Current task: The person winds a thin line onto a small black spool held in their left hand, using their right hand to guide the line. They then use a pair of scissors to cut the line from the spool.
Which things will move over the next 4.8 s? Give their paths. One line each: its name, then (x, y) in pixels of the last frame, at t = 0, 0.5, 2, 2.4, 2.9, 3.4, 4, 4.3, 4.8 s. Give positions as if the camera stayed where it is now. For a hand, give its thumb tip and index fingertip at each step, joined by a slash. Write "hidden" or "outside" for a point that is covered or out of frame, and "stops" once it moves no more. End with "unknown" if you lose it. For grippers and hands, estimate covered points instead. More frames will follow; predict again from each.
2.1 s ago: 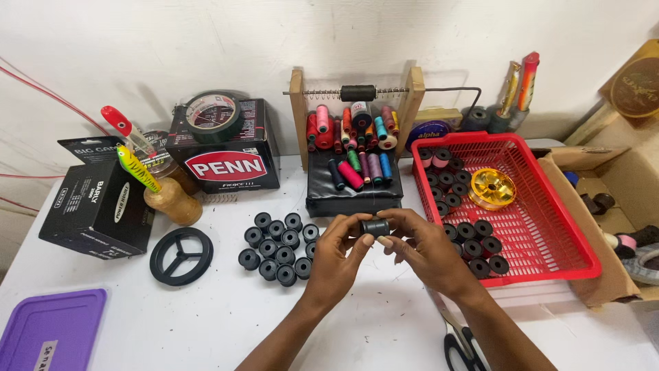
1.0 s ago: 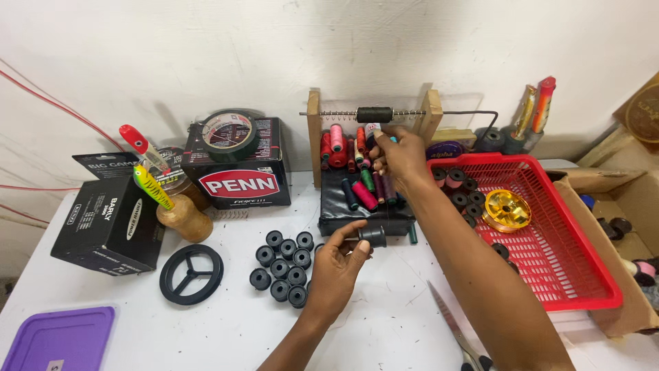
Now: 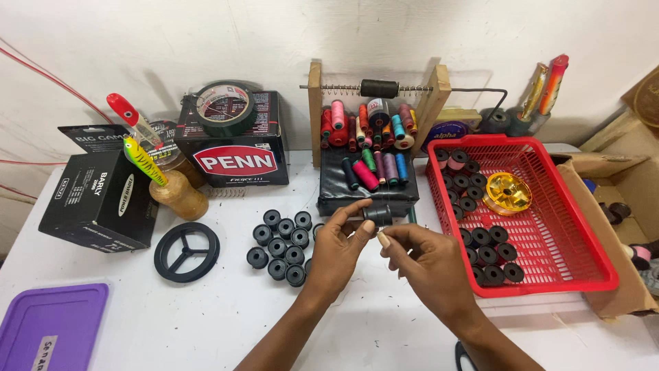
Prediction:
small black spool: (377, 215) (388, 229) (404, 250) (402, 249) (414, 263) (417, 281) (415, 269) (414, 266) (409, 257)
thin dark line: (379, 229) (386, 248) (411, 271) (407, 275) (404, 283) (413, 257) (420, 253) (423, 253) (419, 243)
left hand: (373, 222)/(372, 201) (381, 234)/(385, 212) (402, 260)/(409, 235) (398, 257)/(403, 233) (407, 274)/(398, 238) (406, 281)/(405, 262) (412, 275)/(409, 254) (412, 274)/(411, 250) (408, 273)/(402, 249)
right hand: (383, 241)/(379, 241) (387, 262)/(385, 266) (413, 306)/(410, 283) (412, 310)/(405, 301) (408, 288)/(405, 292) (422, 259)/(413, 253) (430, 265)/(425, 254) (434, 264)/(432, 253) (431, 260)/(425, 246)

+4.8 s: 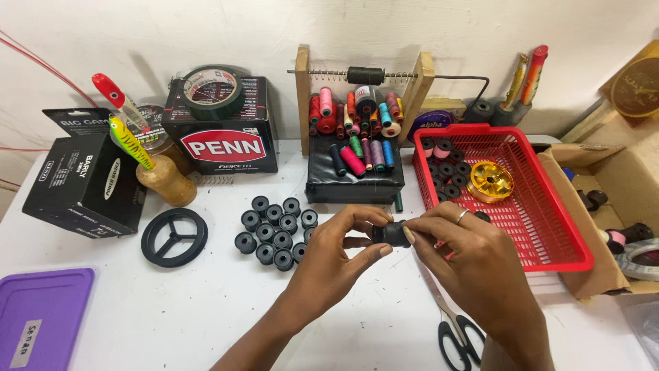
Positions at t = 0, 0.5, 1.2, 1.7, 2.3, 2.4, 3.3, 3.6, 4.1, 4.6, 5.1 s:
thin dark line: (402, 222) (401, 221) (398, 229) (402, 230) (411, 218) (385, 200) (389, 206) stops
left hand: (391, 249)/(384, 226) (390, 248)/(385, 227) (391, 250)/(386, 230) (396, 252)/(390, 231) (383, 238)/(375, 215) (384, 237)/(374, 216) (388, 246)/(380, 224) (395, 253)/(388, 230) (393, 253)/(386, 229) (390, 251)/(380, 230) (387, 257)/(379, 231)
right hand: (412, 238)/(407, 225) (410, 234)/(407, 227) (404, 244)/(404, 235) (408, 246)/(408, 238) (427, 232)/(423, 219) (418, 235)/(408, 209) (403, 251)/(397, 223) (410, 258)/(405, 227) (404, 259)/(404, 224) (400, 259)/(402, 223) (397, 263)/(406, 223)

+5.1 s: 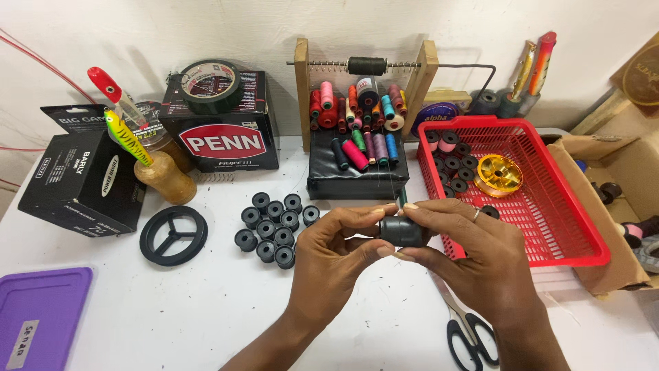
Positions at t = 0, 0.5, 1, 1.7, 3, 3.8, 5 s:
small black spool: (401, 231) (403, 229) (392, 243) (395, 248) (398, 250) (394, 248) (393, 241)
black-handled scissors: (455, 309) (455, 309) (455, 309) (455, 309) (455, 309) (455, 309) (474, 317)
thin dark line: (393, 198) (396, 200) (388, 213) (390, 217) (389, 220) (384, 219) (383, 217)
left hand: (391, 248)/(382, 221) (389, 240)/(384, 215) (382, 260)/(374, 230) (385, 261)/(378, 243) (390, 267)/(385, 262) (388, 266)/(380, 228) (390, 250)/(392, 231)
right hand: (402, 255)/(411, 213) (403, 257)/(417, 213) (391, 277)/(404, 231) (393, 265)/(404, 245) (405, 269)/(408, 235) (449, 247)/(441, 224) (462, 363)/(492, 326)

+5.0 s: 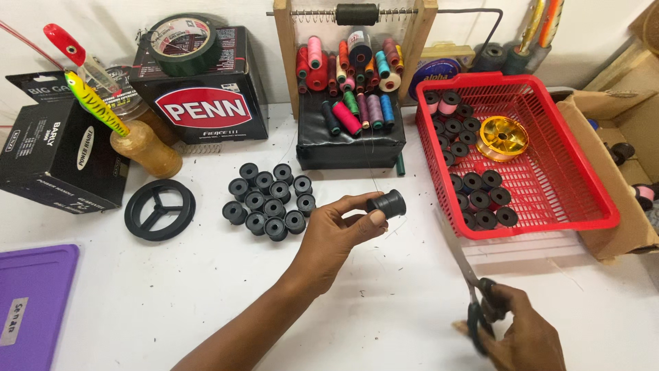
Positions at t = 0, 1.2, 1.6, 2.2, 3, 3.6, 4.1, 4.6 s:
small black spool: (386, 206) (394, 212) (390, 208) (398, 214) (397, 217) (396, 215) (404, 216) (406, 219)
black-handled scissors: (473, 282) (454, 283) (476, 299) (474, 296) (454, 292) (474, 299) (476, 302) (466, 298)
thin dark line: (375, 180) (385, 186) (381, 180) (392, 183) stops
left hand: (382, 214)/(385, 196) (394, 229)/(393, 198) (389, 228)/(388, 193) (393, 236)/(393, 200) (401, 241)/(395, 200) (399, 237)/(394, 199) (392, 232)/(393, 195) (393, 234)/(396, 199)
right hand: (459, 328)/(491, 292) (452, 307)/(483, 290) (471, 323)/(497, 306) (477, 325)/(499, 309) (443, 326)/(472, 302) (459, 333)/(479, 306) (483, 331)/(505, 313) (476, 328)/(498, 323)

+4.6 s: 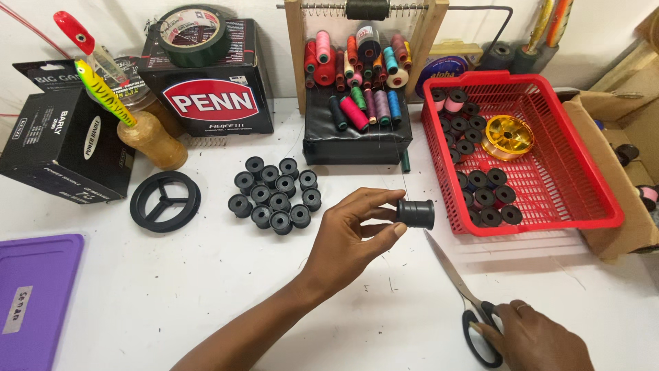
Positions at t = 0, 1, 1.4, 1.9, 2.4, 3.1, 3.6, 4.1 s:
small black spool: (415, 213) (414, 213) (416, 210) (413, 211) (409, 211) (401, 212) stops
black-handled scissors: (468, 296) (480, 304) stops
thin dark line: (404, 180) (402, 178) (402, 178) (396, 178) (393, 180) (386, 180) stops
left hand: (402, 228)/(404, 193) (401, 231)/(402, 190) (400, 226)/(397, 214) (398, 228)/(396, 221) (395, 227)/(393, 216) (389, 227)/(389, 224) (393, 231)/(387, 228) (395, 235)/(388, 232)
right hand: (478, 325)/(500, 321) (424, 227)/(422, 195) (423, 230)/(430, 203) (435, 233)/(434, 190) (418, 229)/(425, 202) (414, 230)/(412, 199) (417, 231)/(413, 202) (412, 236)/(413, 205)

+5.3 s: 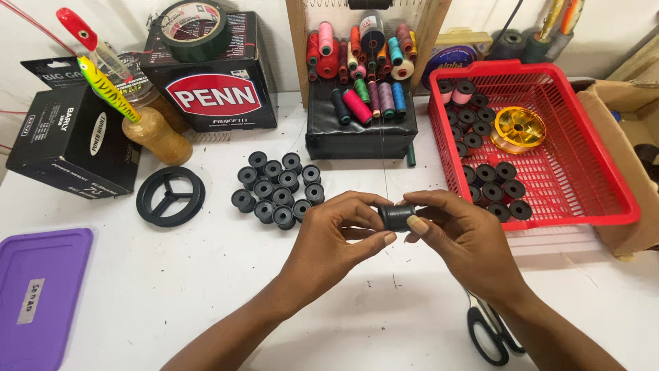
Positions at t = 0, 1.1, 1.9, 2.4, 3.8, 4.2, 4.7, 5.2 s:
thin dark line: (386, 182) (393, 173) (393, 175) (392, 174) (395, 172) (392, 173) (400, 169) (401, 173)
left hand: (394, 238)/(383, 235) (388, 244)/(377, 203) (398, 248)/(375, 198) (392, 243)/(387, 210) (395, 246)/(373, 220) (396, 245)/(380, 219) (348, 245)/(375, 239) (363, 261)/(358, 253)
right hand: (412, 223)/(407, 200) (392, 187)/(389, 196) (389, 188)/(392, 200) (393, 188)/(394, 198) (397, 184)/(397, 194) (391, 188)/(393, 197) (401, 181)/(403, 192) (402, 185)/(402, 198)

